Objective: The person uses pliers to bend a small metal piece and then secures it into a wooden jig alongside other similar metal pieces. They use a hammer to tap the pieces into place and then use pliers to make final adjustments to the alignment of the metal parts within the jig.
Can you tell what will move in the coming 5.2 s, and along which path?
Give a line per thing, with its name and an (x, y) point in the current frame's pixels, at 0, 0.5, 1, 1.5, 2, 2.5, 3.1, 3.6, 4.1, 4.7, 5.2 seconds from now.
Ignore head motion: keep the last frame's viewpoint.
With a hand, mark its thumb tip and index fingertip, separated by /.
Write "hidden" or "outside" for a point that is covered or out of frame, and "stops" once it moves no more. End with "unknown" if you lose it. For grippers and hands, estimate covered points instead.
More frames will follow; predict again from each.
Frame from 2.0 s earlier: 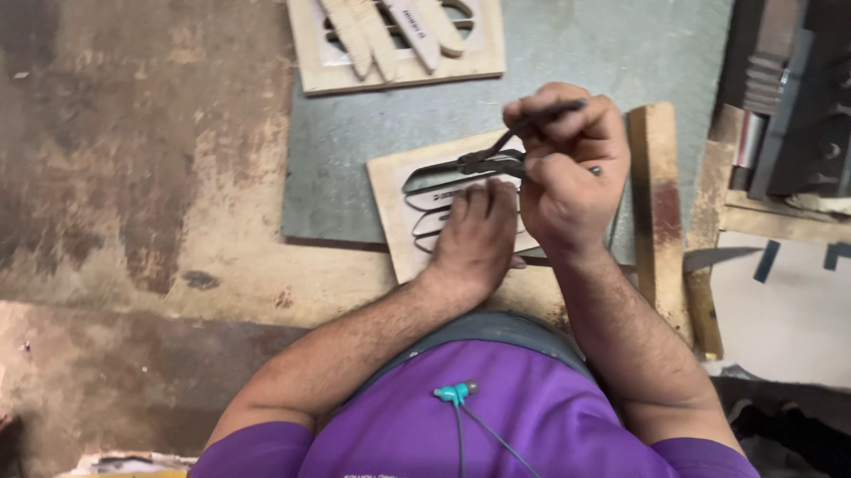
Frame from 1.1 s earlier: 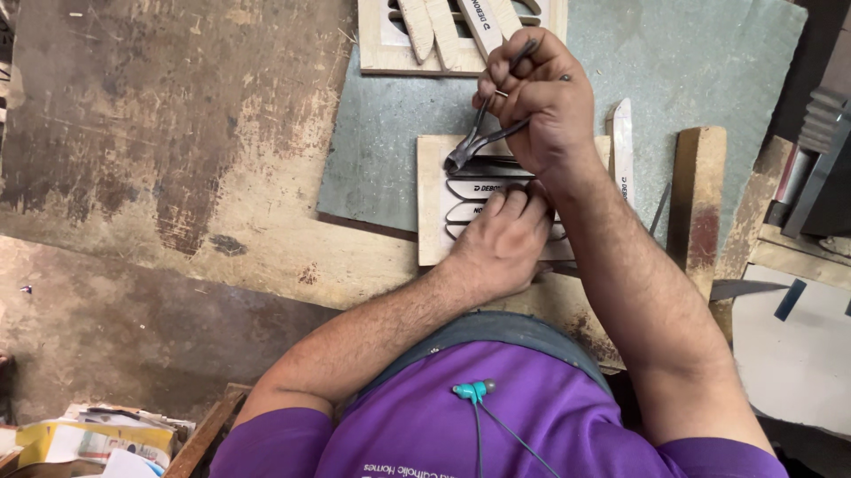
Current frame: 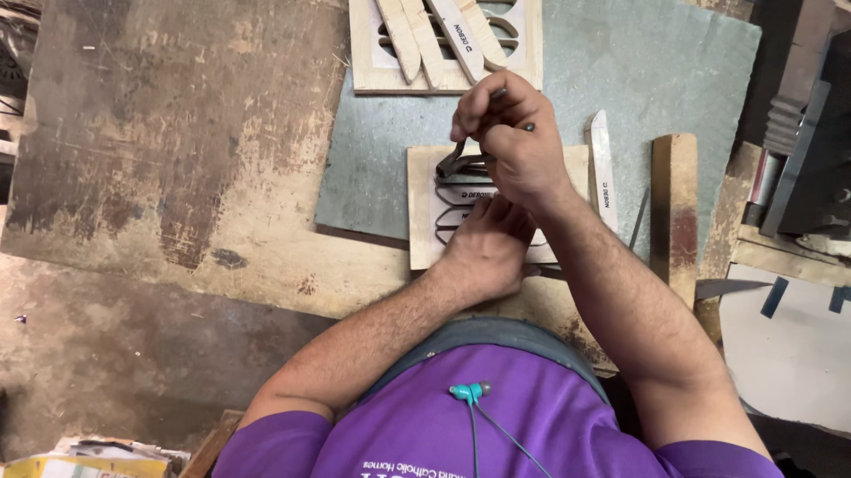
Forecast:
black-handled pliers: (461, 154) (520, 132) (608, 174) (595, 173) (633, 203) (690, 247) (705, 254) (712, 213) stops
bent steel strip loop: (472, 167) (472, 167) (472, 167) (507, 172) (524, 168) (545, 163) (507, 166) (513, 210) (533, 228) (583, 306) (600, 331)
wooden jig with steel loops: (489, 206) (495, 207) (495, 206) (516, 188) stops
left hand: (530, 257)/(525, 216) (539, 267)/(531, 195) (524, 274)/(519, 196) (528, 272)/(519, 194) (528, 250)/(520, 187) (546, 198)/(540, 176) (536, 198)/(530, 162) (529, 228)/(530, 181) (548, 244)/(548, 221) (605, 357)/(623, 316) (614, 381)/(620, 338)
right hand: (491, 138)/(476, 115) (566, 115)/(592, 57) (633, 187)/(652, 159) (608, 167)/(614, 172) (623, 210)/(627, 216) (756, 226)/(795, 246) (724, 239)/(754, 224) (568, 290)/(591, 241) (583, 282)/(608, 256) (604, 331)/(621, 297) (621, 354)/(636, 321)

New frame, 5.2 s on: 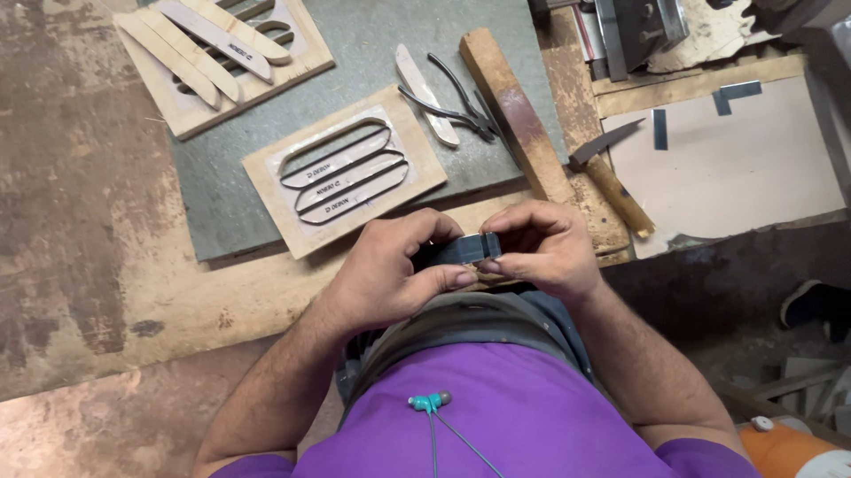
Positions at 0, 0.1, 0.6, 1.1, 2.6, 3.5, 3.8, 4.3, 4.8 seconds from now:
bent steel strip loop: (456, 250) (466, 251) (605, 223) (681, 192) (566, 131) (509, 180) (506, 178) (486, 183) (465, 114)
large metal shears: hidden hidden hidden outside outside outside (596, 22) (548, 100) (513, 136)
left hand: (469, 280)/(455, 242) (479, 281)/(463, 245) (619, 250)/(615, 221) (691, 209)/(681, 195) (575, 140)/(567, 127) (519, 187)/(512, 175) (516, 184)/(507, 176) (498, 190)/(492, 182) (475, 122)/(473, 103)
right hand: (499, 262)/(494, 228) (508, 262)/(504, 231) (629, 237)/(622, 203) (809, 166)/(804, 139) (774, 148)/(740, 153) (579, 83)/(560, 109) (552, 109)/(551, 131) (563, 166)/(572, 174) (573, 192)/(561, 205)

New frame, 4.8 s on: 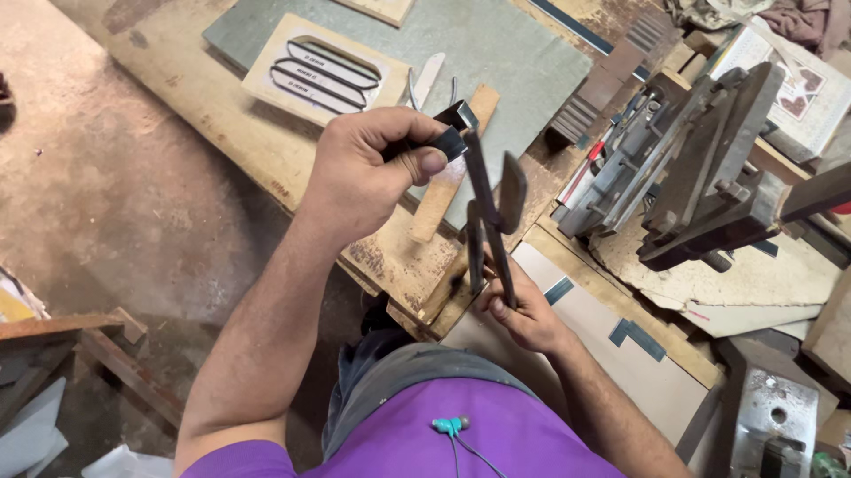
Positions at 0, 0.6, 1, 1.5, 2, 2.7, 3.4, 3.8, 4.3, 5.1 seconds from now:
bent steel strip loop: (439, 141) (453, 177) (452, 194) (450, 202) (451, 201) (465, 194) (463, 190) (461, 191) (462, 185) (478, 204)
large metal shears: (488, 219) (487, 215) (489, 220) (488, 221) (490, 219) (501, 212) (500, 211) (499, 210) (500, 208) (506, 219)
left hand: (441, 155)/(451, 139) (463, 189)/(473, 169) (463, 203)/(474, 184) (460, 211)/(469, 193) (465, 207)/(472, 193) (468, 199)/(481, 188) (470, 197)/(479, 185) (471, 199)/(479, 185) (456, 192)/(484, 181) (484, 214)/(492, 211)
right hand: (491, 304)/(480, 310) (489, 300)/(484, 306) (491, 303)/(485, 306) (486, 300)/(488, 306) (485, 298)/(489, 305) (510, 308)/(482, 293) (510, 308)/(487, 298) (511, 305)/(487, 297) (507, 315)/(494, 234) (494, 315)/(479, 246)

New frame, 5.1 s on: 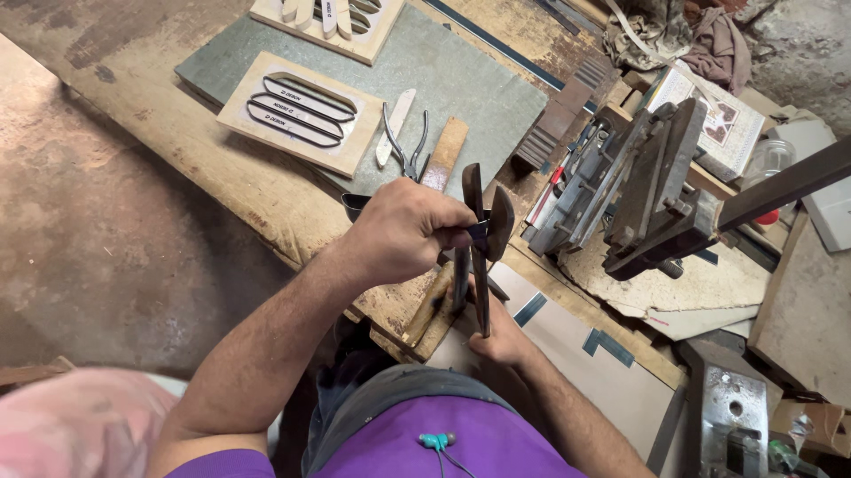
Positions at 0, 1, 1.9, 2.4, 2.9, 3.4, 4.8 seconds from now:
left hand: (464, 237)/(471, 234) (462, 236)/(473, 231) (462, 232)/(470, 227) (473, 248)/(478, 242) (473, 244)/(475, 243) (468, 250)/(473, 242) (463, 254)/(462, 249)
right hand: (473, 345)/(454, 280) (475, 329)/(454, 286) (479, 319)/(455, 299) (477, 338)/(461, 291) (473, 326)/(451, 288) (471, 334)/(449, 270) (474, 338)/(451, 270)

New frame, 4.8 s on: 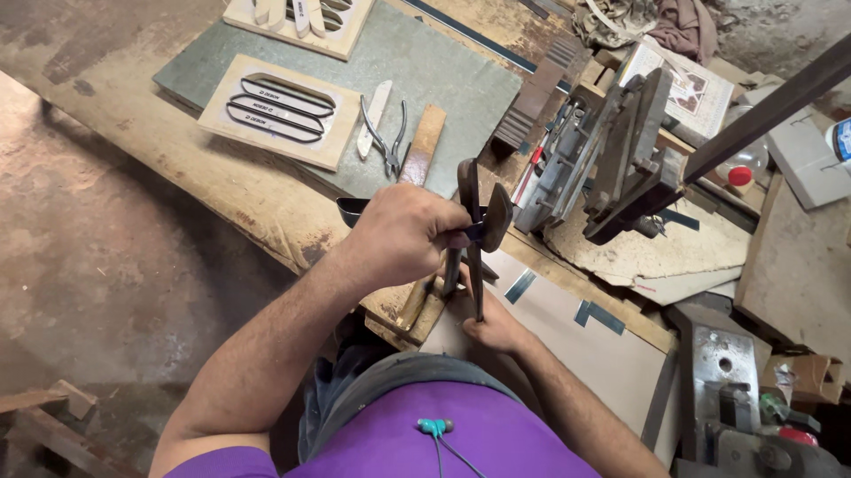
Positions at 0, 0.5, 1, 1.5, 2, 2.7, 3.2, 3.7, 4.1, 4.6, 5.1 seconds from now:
bent steel strip loop: (456, 231) (457, 230) (462, 240) (463, 244) (462, 216) (389, 287) (413, 295) (378, 275) (393, 212) (362, 198) (408, 198)
wooden jig with steel loops: (281, 112) (281, 112) (281, 112) (281, 112) (281, 112) (281, 112) (281, 112) (281, 112) (281, 112) (281, 112) (330, 120)
large metal shears: (473, 244) (473, 245) (476, 248) (477, 250) (471, 236) (652, 436) (846, 309) (790, 286) hidden hidden hidden
left hand: (456, 243)/(456, 238) (460, 241)/(463, 237) (459, 248)/(463, 246) (462, 250)/(469, 246) (462, 227)/(474, 221) (384, 299)/(389, 285) (407, 310)/(410, 294) (378, 262)/(382, 259) (377, 188)/(381, 187) (304, 146)/(305, 141) (303, 104)/(302, 92)
right hand: (475, 329)/(447, 264) (471, 322)/(446, 277) (471, 319)/(448, 277) (437, 326)/(447, 278) (437, 322)/(458, 308) outside (792, 337)/(801, 347) (701, 358)/(709, 345) (406, 276)/(422, 235) (353, 230)/(371, 218) (380, 230)/(397, 224)

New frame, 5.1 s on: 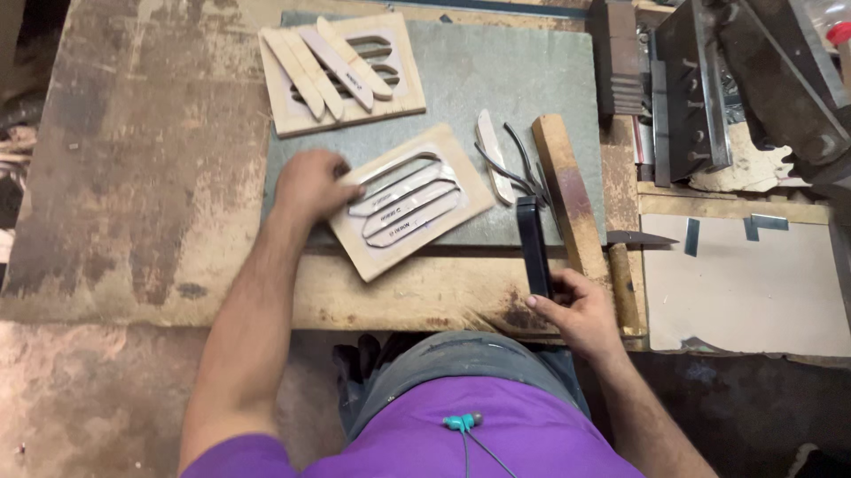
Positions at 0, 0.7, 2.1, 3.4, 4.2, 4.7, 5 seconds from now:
bent steel strip loop: (535, 248) (466, 229) (407, 221) stops
long stained wooden block: (570, 197) (570, 197) (570, 197) (570, 197) (570, 197) (558, 215) (504, 246)
left hand: (360, 192)/(346, 175) (387, 265)/(374, 248) (376, 239)/(360, 216) (388, 236)/(382, 216) (384, 231)/(377, 217) stops
right hand: (530, 298)/(534, 278) (488, 252)/(493, 225) (446, 227)/(448, 203) (456, 220)/(454, 208) (540, 224)/(574, 194) (561, 294)/(581, 267) (527, 317)/(542, 261)

